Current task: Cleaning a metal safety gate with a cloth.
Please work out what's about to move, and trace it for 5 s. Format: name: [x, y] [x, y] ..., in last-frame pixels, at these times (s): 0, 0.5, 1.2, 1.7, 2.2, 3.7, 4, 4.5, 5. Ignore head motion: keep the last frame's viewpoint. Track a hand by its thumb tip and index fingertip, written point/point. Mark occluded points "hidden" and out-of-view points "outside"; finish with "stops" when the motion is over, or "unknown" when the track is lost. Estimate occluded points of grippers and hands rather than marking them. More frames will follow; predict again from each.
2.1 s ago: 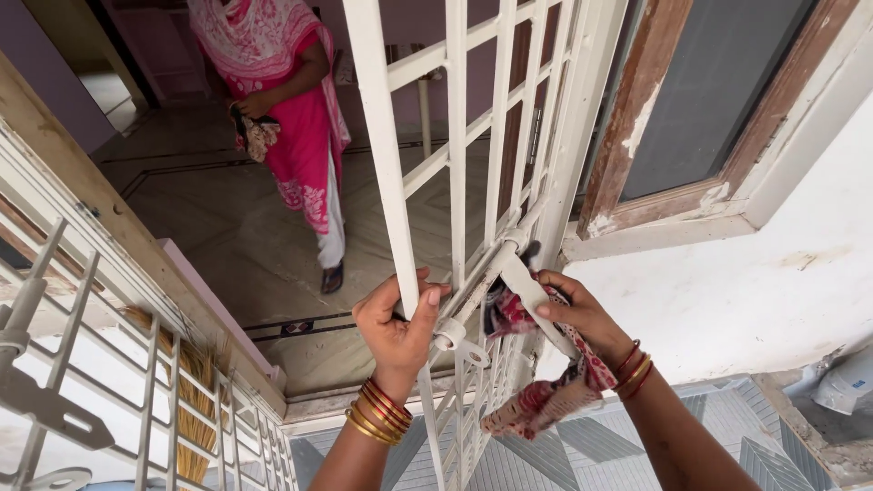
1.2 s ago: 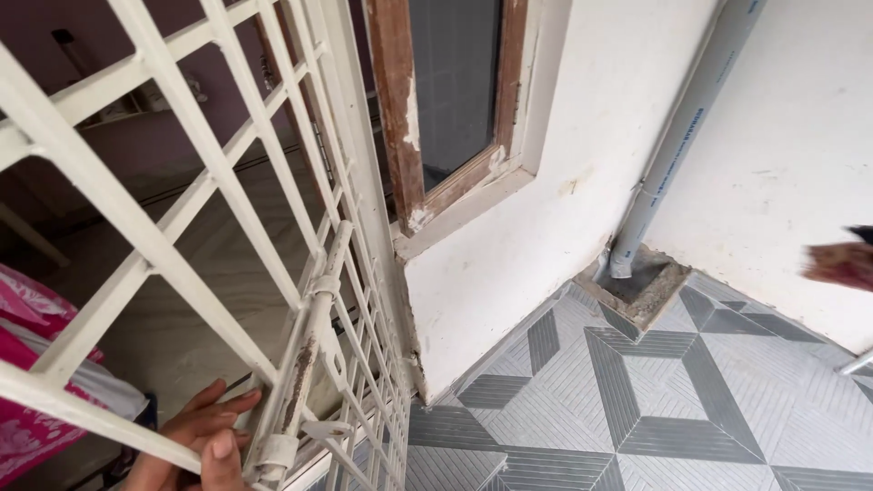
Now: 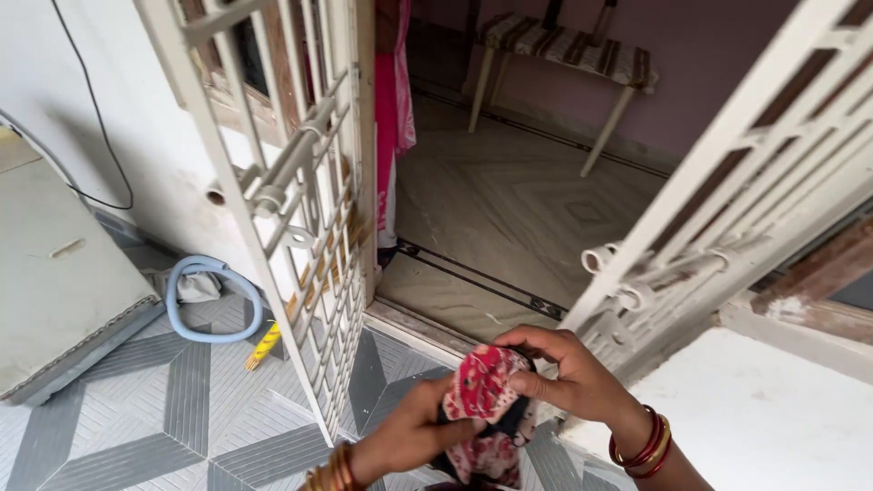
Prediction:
red, cream and black patterned cloth: [486, 406] [112, 285] [210, 246] [273, 264] [205, 246] [324, 75] [323, 83] [329, 51] [279, 46]
white metal gate panel with bolt sockets: [293, 191] [299, 153] [304, 173] [304, 173] [304, 173] [328, 163] [327, 162] [329, 168] [344, 164]
left hand: [481, 428]/[490, 394] [76, 291]/[47, 267] [208, 251]/[193, 228] [293, 242]/[285, 225] [225, 240]/[217, 228] [337, 84]/[339, 63] [339, 97]/[326, 69] [358, 62]/[355, 68] [332, 36]/[306, 26]
right hand: [505, 382]/[493, 358] [252, 204]/[263, 138] [492, 256]/[535, 171] unknown

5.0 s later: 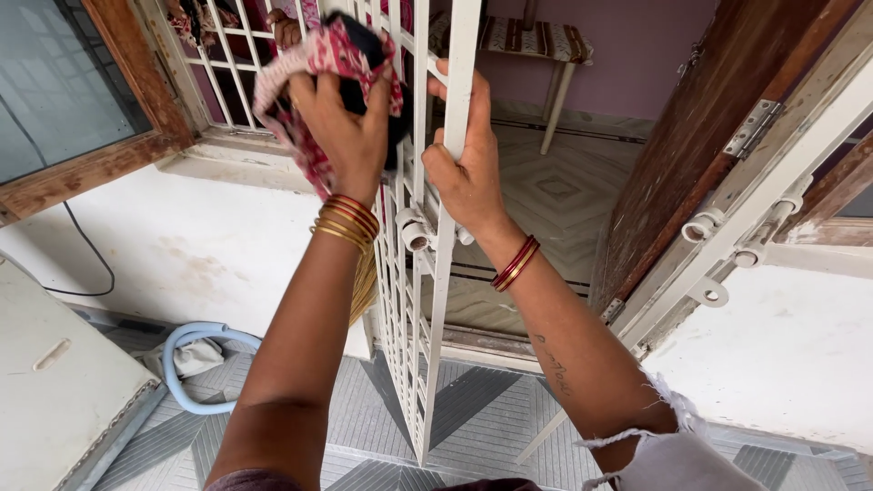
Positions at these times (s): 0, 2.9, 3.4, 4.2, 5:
red, cream and black patterned cloth: [331, 89] hidden [375, 120] [384, 153] [406, 159]
white metal gate panel with bolt sockets: [420, 202] [430, 209] [414, 200] [405, 206] [443, 214]
right hand: [438, 153]/[453, 65] [413, 157]/[449, 74] [431, 145]/[455, 64] [458, 167]/[470, 103] [499, 167]/[528, 87]

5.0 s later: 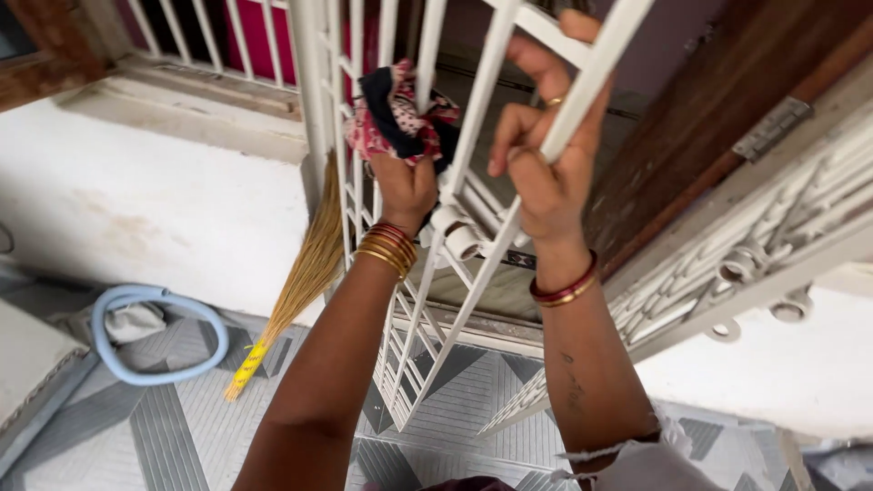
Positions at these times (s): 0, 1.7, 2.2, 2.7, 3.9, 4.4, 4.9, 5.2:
red, cream and black patterned cloth: [400, 120] hidden [344, 197] [376, 254] [394, 228] [389, 234] [393, 254] [377, 252]
white metal gate panel with bolt sockets: [443, 198] [457, 278] [416, 200] [418, 185] [433, 171] [450, 166] [444, 234] [447, 169]
left hand: [421, 138]/[424, 115] [424, 119]/[416, 99] [369, 229]/[359, 190] [393, 267]/[378, 240] [387, 233]/[390, 235] [383, 233]/[390, 246] [387, 240]/[388, 225] [376, 234]/[374, 228]
right hand: [523, 145]/[588, 36] [446, 161]/[534, 64] [445, 135]/[512, 33] [500, 122]/[569, 41] [512, 122]/[582, 26] [474, 139]/[549, 23] [428, 138]/[478, 74] [442, 132]/[505, 21]

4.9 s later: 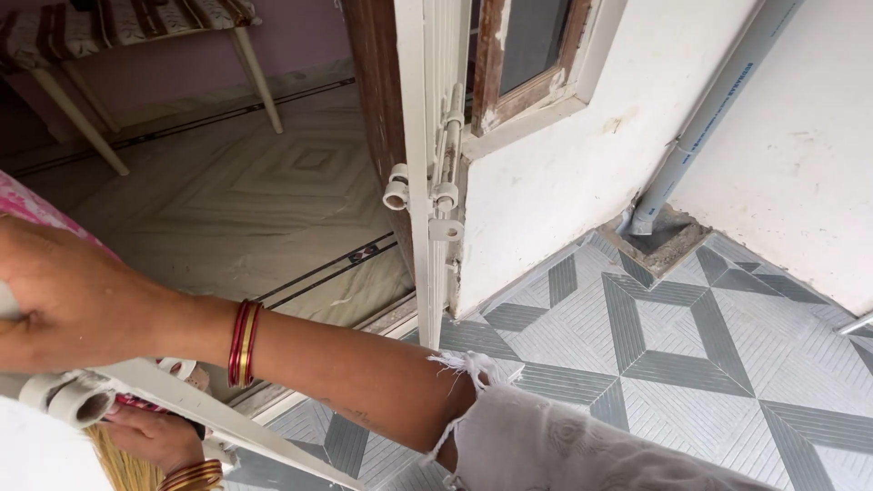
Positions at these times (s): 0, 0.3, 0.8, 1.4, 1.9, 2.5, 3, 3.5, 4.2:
red, cream and black patterned cloth: [143, 408] [111, 428] outside outside outside outside outside outside outside
white metal gate panel with bolt sockets: [116, 382] [16, 333] [9, 358] [19, 363] [22, 355] [23, 338] outside [10, 341] [8, 353]
left hand: [113, 406]/[110, 384] [86, 416]/[83, 408] outside outside outside outside outside outside outside
right hand: outside outside [21, 252]/outside [37, 247]/outside [22, 248]/outside [28, 238]/outside [23, 246]/outside [16, 241]/outside [14, 250]/outside

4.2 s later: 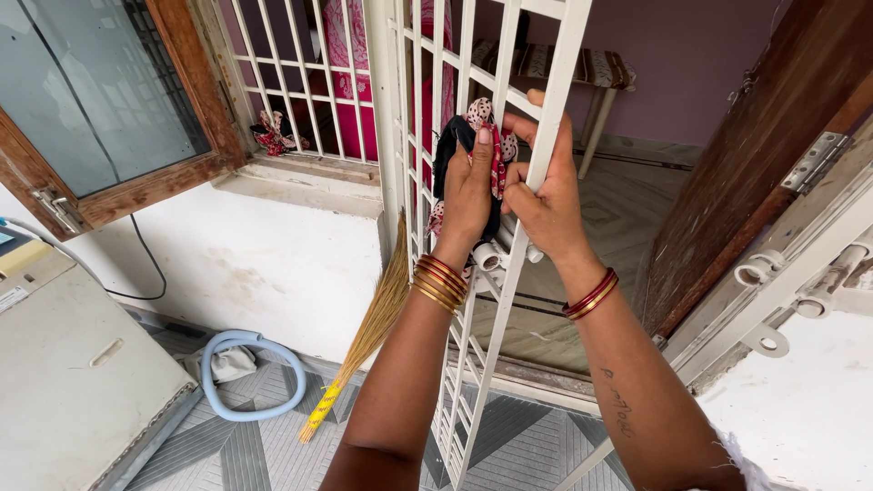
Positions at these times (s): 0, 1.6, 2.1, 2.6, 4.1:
red, cream and black patterned cloth: [472, 153] hidden [447, 233] [445, 281] [467, 265]
white metal gate panel with bolt sockets: [477, 225] [516, 264] [522, 252] [504, 213] [499, 220]
right hand: [514, 180]/[541, 92] [490, 197]/[544, 117] [489, 204]/[537, 124] [534, 181]/[556, 96] [537, 182]/[560, 99]

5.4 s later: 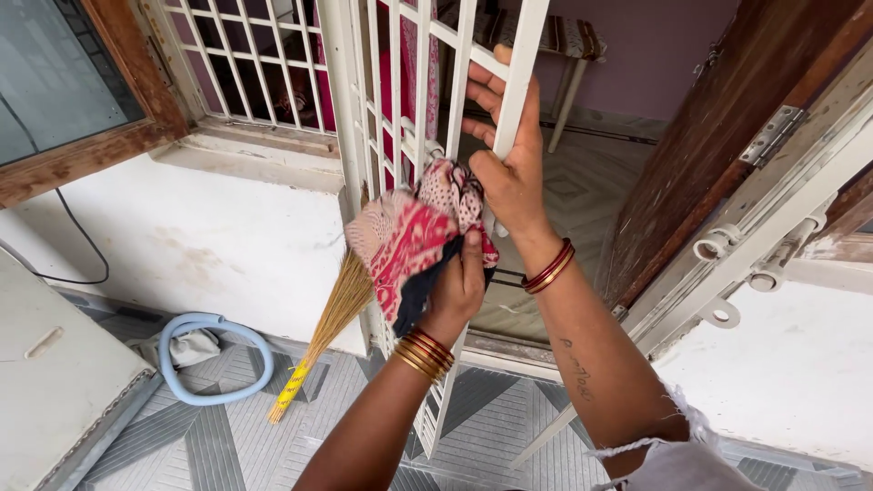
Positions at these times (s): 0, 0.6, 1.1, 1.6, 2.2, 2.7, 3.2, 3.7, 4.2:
red, cream and black patterned cloth: [420, 243] [438, 275] [430, 355] [416, 323] [421, 289] [423, 303] [426, 332] [450, 332] [443, 327]
white metal gate panel with bolt sockets: [436, 191] [438, 198] [435, 195] [426, 198] [422, 207] [427, 203] [429, 206] stops
left hand: [478, 236]/[479, 227] [469, 297]/[477, 291] [460, 365]/[453, 341] [472, 322]/[462, 295] [464, 295]/[473, 285] [418, 295]/[450, 276] [464, 337]/[451, 309] [471, 313]/[462, 286] [466, 314]/[469, 293]
right hand: [481, 153]/[505, 61] [485, 152]/[506, 69] [492, 149]/[509, 65] [485, 148]/[502, 66] [476, 149]/[501, 71] [476, 144]/[505, 70] [471, 147]/[497, 73] [469, 149]/[500, 75] [467, 153]/[494, 81]

